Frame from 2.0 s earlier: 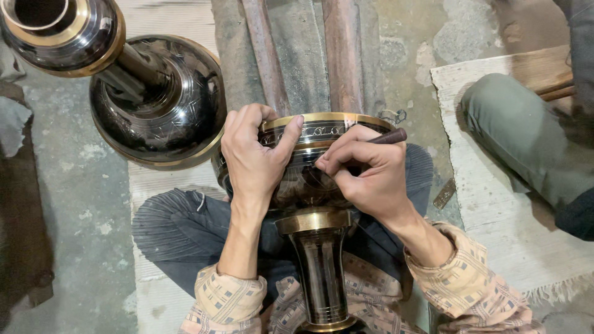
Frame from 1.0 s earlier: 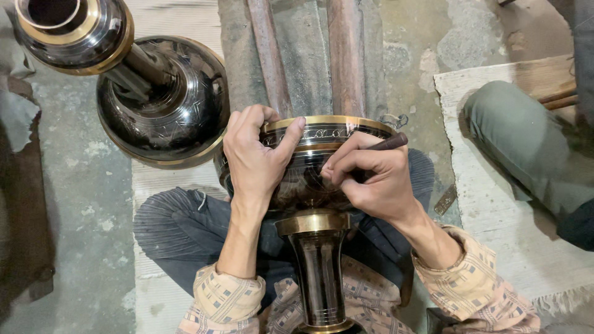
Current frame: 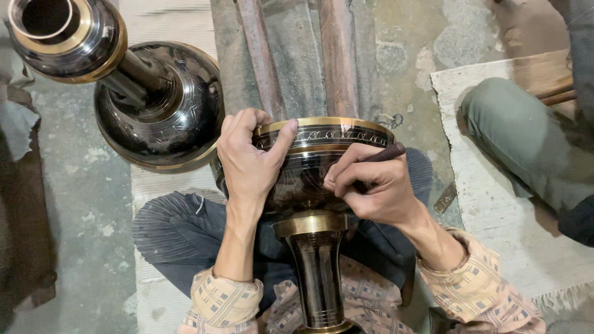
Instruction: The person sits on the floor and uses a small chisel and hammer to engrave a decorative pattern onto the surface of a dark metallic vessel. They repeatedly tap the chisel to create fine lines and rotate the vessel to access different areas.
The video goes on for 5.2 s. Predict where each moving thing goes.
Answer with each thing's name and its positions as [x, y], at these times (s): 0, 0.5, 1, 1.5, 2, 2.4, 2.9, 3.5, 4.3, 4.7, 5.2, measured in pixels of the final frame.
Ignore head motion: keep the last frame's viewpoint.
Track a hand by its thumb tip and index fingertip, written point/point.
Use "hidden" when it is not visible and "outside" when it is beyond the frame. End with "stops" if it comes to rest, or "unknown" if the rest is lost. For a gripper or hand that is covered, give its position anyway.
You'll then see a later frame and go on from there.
small dark chisel: [375, 159] [377, 160] [402, 176] [402, 178] [402, 180] [401, 180] [399, 185] [398, 188] [394, 195] [389, 200] [386, 203]
right hand: [342, 181]/[338, 190] [345, 183]/[343, 191] [354, 165]/[361, 176] [354, 167]/[361, 179] [353, 167]/[359, 180] [355, 166]/[361, 178] [351, 172]/[358, 185] [351, 172]/[357, 185] [346, 178]/[352, 190] [342, 181]/[347, 194] [337, 185]/[342, 198]

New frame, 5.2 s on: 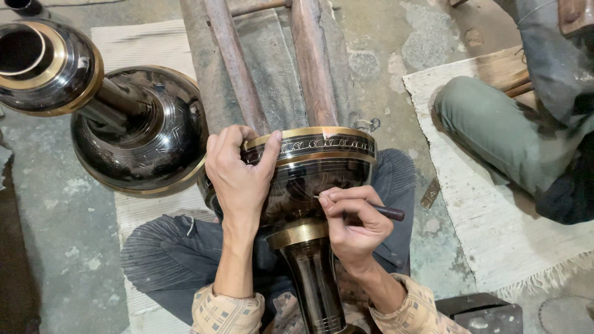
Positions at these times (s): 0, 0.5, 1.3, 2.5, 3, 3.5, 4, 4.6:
small dark chisel: [371, 208] [383, 207] hidden [263, 151] [235, 171] [250, 152] [288, 123] [310, 127]
flat wooden mallet stick: hidden hidden [413, 277] [413, 277] [413, 277] [413, 277] [413, 277] [423, 193]
metal divider compass: hidden hidden hidden [377, 241] [429, 230] [429, 234] [427, 234] hidden
black vessel with brass bands: [293, 190] [298, 190] [299, 186] [306, 182] stops
left hand: [277, 134]/[254, 141] [276, 136]/[253, 141] [262, 143]/[241, 139] [285, 180]/[277, 157] [258, 189]/[249, 169] [271, 177]/[263, 157] [303, 153]/[294, 126] [311, 155]/[314, 123]
right hand: [323, 196]/[329, 208] [336, 202]/[344, 209] [337, 261]/[334, 270] [375, 251]/[383, 221] [426, 221]/[420, 213] [428, 226]/[434, 214] [404, 242]/[411, 234] [405, 227]/[417, 221]

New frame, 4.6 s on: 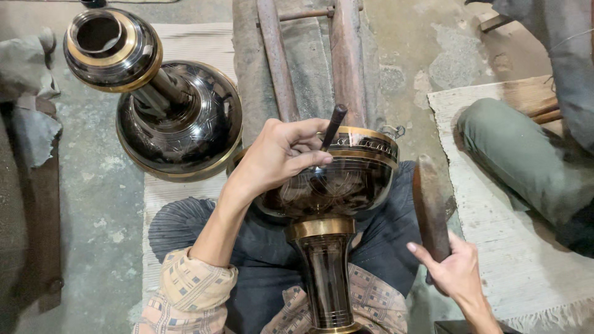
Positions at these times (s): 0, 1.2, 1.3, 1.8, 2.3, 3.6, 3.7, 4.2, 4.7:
small dark chisel: [330, 133] [329, 130] [325, 128] [292, 133] [277, 142] [336, 133] [340, 137] [350, 142] [361, 166]
flat wooden mallet stick: [432, 213] [444, 74] [417, 101] [358, 71] [337, 73] [423, 115] [461, 96] [499, 110] [438, 186]
left hand: [328, 158]/[334, 129] [326, 152]/[331, 122] [323, 150]/[327, 119] [309, 149]/[300, 125] [305, 149]/[287, 134] [333, 160]/[337, 126] [335, 162]/[344, 127] [341, 167]/[353, 136] [345, 179]/[366, 158]
right hand: [412, 245]/[424, 241] [474, 129]/[476, 88] [472, 117]/[471, 78] [438, 76]/[407, 42] [427, 75]/[412, 53] [469, 141]/[470, 109] [463, 161]/[473, 129] [473, 176]/[497, 154] [456, 211]/[476, 196]

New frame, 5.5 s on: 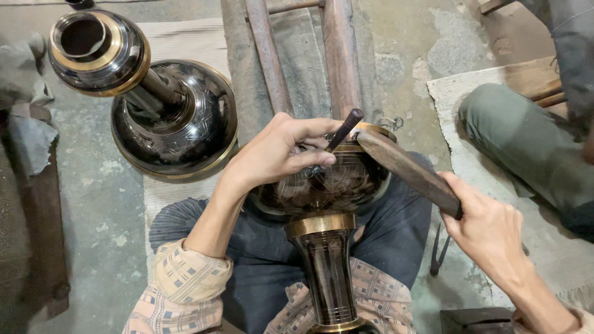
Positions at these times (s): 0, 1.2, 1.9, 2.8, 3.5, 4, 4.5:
small dark chisel: [342, 133] [294, 122] [258, 135] [294, 121] [314, 131] [332, 145] [317, 134]
flat wooden mallet stick: [410, 173] [352, 31] [337, 80] [370, 78] [403, 85] [398, 161] [405, 142]
left hand: [335, 160]/[353, 119] [305, 145]/[299, 112] [286, 142]/[263, 132] [307, 148]/[299, 114] [315, 155]/[319, 120] [322, 163]/[334, 133] [313, 160]/[323, 124]
right hand: [444, 209]/[443, 175] [436, 85]/[419, 41] [411, 56]/[385, 46] [440, 94]/[420, 65] [433, 141]/[438, 107] [434, 195]/[439, 161] [430, 180]/[432, 146]

